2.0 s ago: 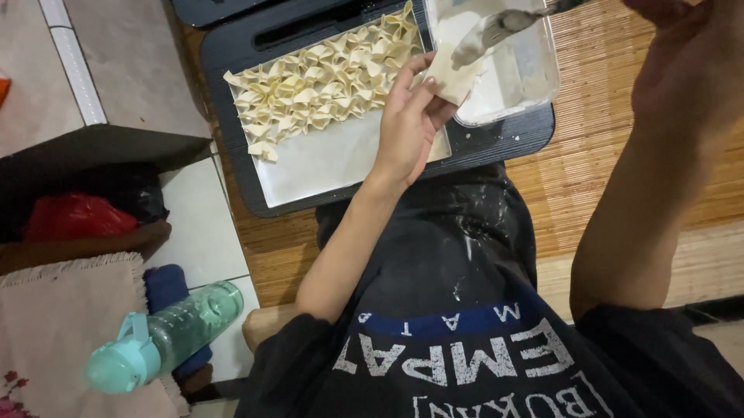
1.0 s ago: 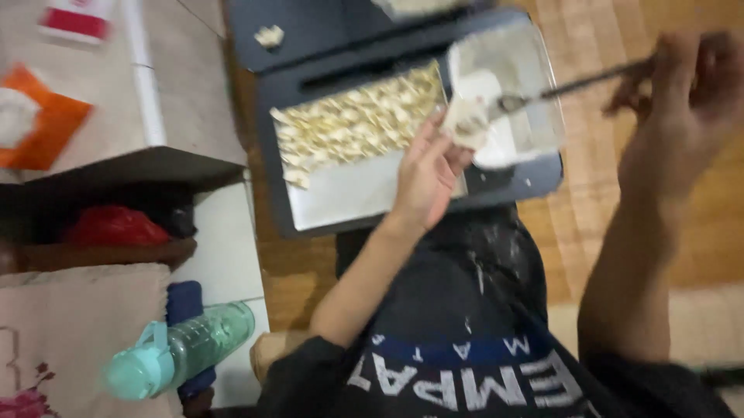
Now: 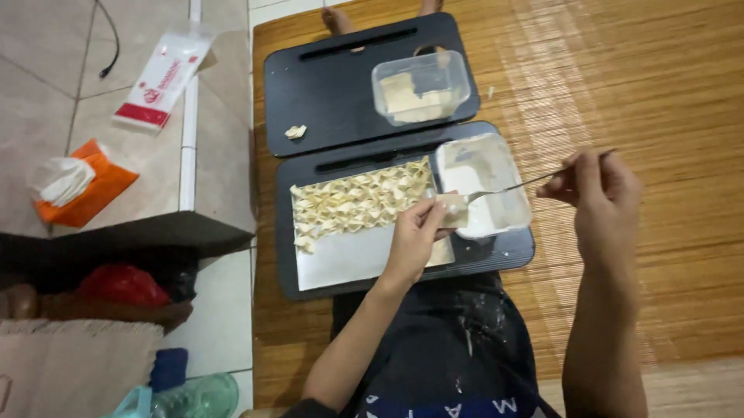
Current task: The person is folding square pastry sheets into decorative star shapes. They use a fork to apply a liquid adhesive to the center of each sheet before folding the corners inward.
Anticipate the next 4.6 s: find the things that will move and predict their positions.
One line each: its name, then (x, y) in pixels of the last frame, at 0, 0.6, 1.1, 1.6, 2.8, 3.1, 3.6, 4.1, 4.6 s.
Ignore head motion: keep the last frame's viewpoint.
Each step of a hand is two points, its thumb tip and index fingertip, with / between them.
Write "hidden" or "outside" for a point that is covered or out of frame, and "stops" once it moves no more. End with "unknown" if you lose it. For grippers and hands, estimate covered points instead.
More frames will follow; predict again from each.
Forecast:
metal fork: (535, 180) (525, 180) (509, 181) (511, 188) (530, 176) (538, 179) (495, 208) (478, 218) (478, 218)
square pastry sheet: (451, 210) (444, 196) (448, 200) (441, 205) (451, 198) (441, 199) (423, 206) (414, 224) (417, 227)
left hand: (442, 207)/(456, 201) (428, 203)/(439, 201) (427, 205)/(441, 199) (435, 205)/(445, 205) (439, 200)/(443, 188) (436, 201)/(436, 183) (415, 203)/(417, 176) (406, 222)/(403, 199) (407, 229)/(402, 201)
right hand: (585, 151)/(568, 163) (608, 161)/(588, 168) (582, 165)/(567, 170) (585, 171)/(568, 176) (592, 176)/(585, 171) (606, 172)/(590, 175) (524, 216)/(526, 202) (434, 230)/(431, 219) (428, 220)/(434, 211)

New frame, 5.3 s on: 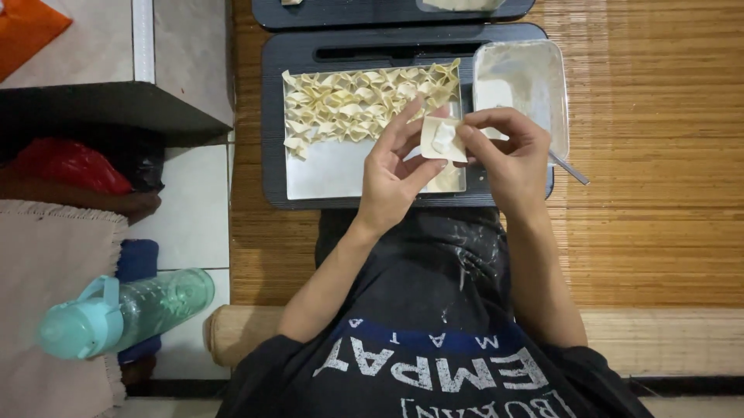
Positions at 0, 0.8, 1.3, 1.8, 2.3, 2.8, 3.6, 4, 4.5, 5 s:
square pastry sheet: (444, 138) (445, 159) (445, 171) (452, 171) (459, 175) (462, 172) (481, 140) (462, 130) (467, 133) (465, 153)
left hand: (452, 163)/(421, 96) (454, 171)/(415, 108) (454, 181)/(418, 118) (457, 182)/(412, 115) (468, 184)/(416, 112) (469, 183)/(418, 119) (470, 170)/(448, 127) (463, 156)/(429, 131) (452, 158)/(422, 128) (447, 155)/(462, 134)
right hand: (462, 129)/(469, 120) (456, 166)/(467, 160) (456, 181)/(467, 176) (465, 179)/(474, 171) (458, 187)/(474, 175) (459, 187)/(472, 169) (485, 141)/(517, 126) (452, 159)/(475, 134) (474, 145)/(479, 141) (488, 139)/(498, 133)

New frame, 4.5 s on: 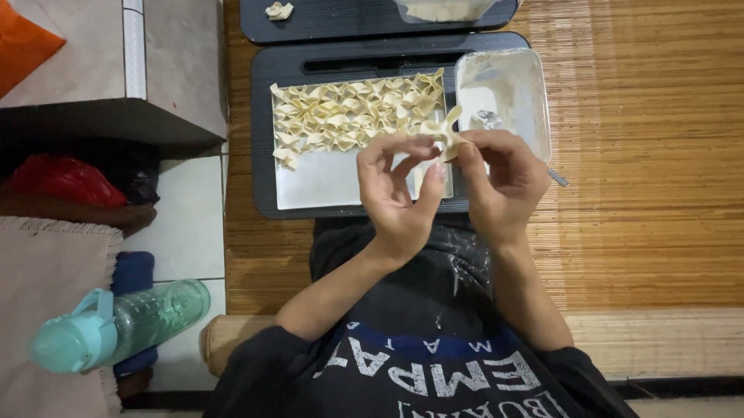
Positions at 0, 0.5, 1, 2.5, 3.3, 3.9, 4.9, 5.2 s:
square pastry sheet: (448, 135) (449, 154) (449, 151) (460, 179) (424, 178) (427, 168) (414, 171) (406, 158)
left hand: (434, 159)/(404, 132) (432, 157)/(445, 135) (430, 152)/(435, 135) (455, 180)/(452, 161) (428, 179)/(419, 165) (424, 182)/(412, 165) (411, 170)/(380, 157) (406, 164)/(377, 150)
right hand: (456, 146)/(461, 141) (470, 140)/(479, 134) (462, 156)/(467, 138) (464, 183)/(471, 166) (439, 172)/(439, 161) (438, 164)/(446, 155) (419, 176)/(431, 156) (409, 182)/(427, 158)

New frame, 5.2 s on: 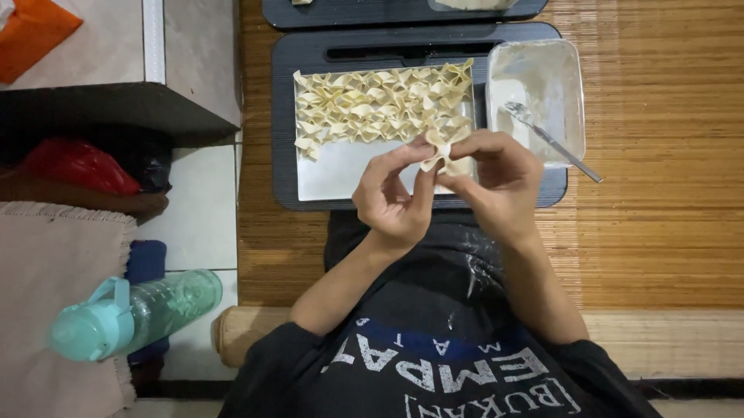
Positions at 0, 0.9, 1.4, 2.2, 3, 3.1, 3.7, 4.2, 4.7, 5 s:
metal fork: (552, 142) (552, 142) (552, 142) (552, 142) (552, 142) (552, 142) (552, 142) (552, 142) (539, 133) (558, 107)
square pastry sheet: (442, 151) (428, 167) (361, 176) (320, 145) stops
square pastry sheet: (451, 174) (451, 174) (451, 174) (451, 174) (451, 174) (451, 174) (451, 174) (451, 174) (449, 175) (452, 154)
left hand: (439, 158)/(411, 142) (426, 166)/(388, 143) (362, 178)/(335, 170) (293, 185)/(282, 175) (315, 181)/(312, 171) (316, 181)/(313, 171) (338, 181)/(334, 165) (439, 175)/(446, 155) (444, 167)/(444, 164) (445, 153)/(442, 147)
right hand: (436, 177)/(456, 153) (430, 167)/(435, 149) (367, 194)/(370, 177) (337, 153)/(326, 138) (327, 152)/(322, 137) (326, 152)/(321, 136) (473, 159)/(472, 132) (566, 190)/(579, 148) (554, 167)/(559, 145) (561, 106)/(562, 92)

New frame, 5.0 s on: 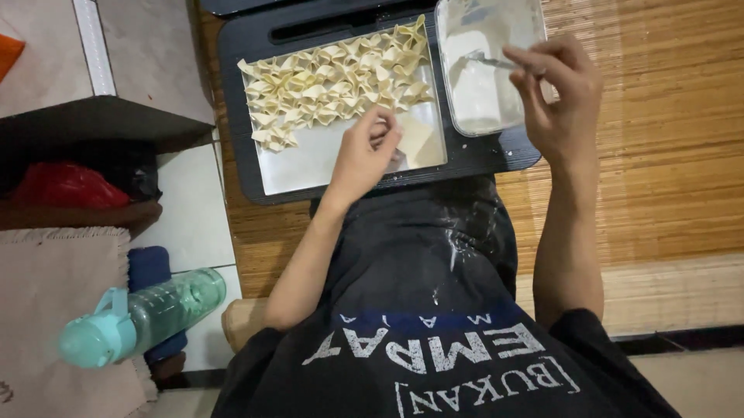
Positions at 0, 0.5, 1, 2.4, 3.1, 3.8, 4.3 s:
metal fork: (511, 66) (524, 47) (548, 47) (543, 96) (550, 93) (553, 89) (528, 115)
square pastry sheet: (409, 134) (457, 135) (458, 135) (462, 114) (457, 106) (438, 96) (446, 113)
left hand: (400, 134)/(397, 128) (443, 135)/(448, 118) (445, 135)/(453, 116) (438, 120)/(457, 103) (434, 116)/(447, 107) (414, 126)/(426, 87) (434, 149)/(433, 88)
right hand: (509, 66)/(508, 51) (526, 39)/(520, 43) (559, 31)/(543, 36) (586, 85)/(594, 74) (598, 86)/(611, 79) (568, 90)/(567, 80) (555, 154)/(588, 111)

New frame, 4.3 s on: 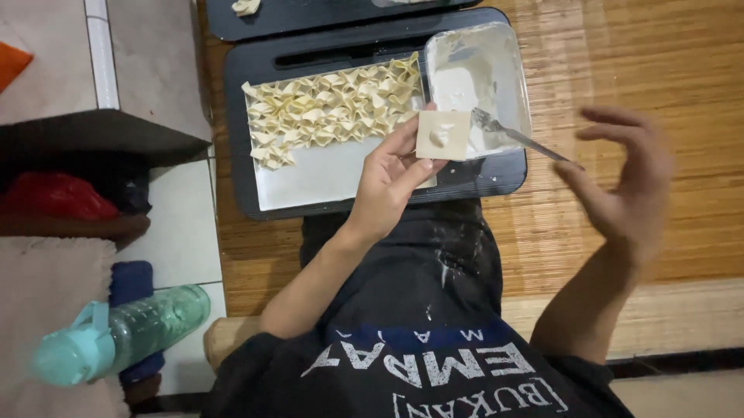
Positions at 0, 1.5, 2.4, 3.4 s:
square pastry sheet: (443, 135) (449, 170) (447, 198) (439, 187)
left hand: (432, 167)/(432, 111) (457, 181)/(441, 127) (447, 192)/(440, 153) (444, 188)/(414, 133)
right hand: (545, 176)/(574, 137) (452, 183)/(467, 176) (456, 197)/(467, 196) (453, 191)/(465, 182)

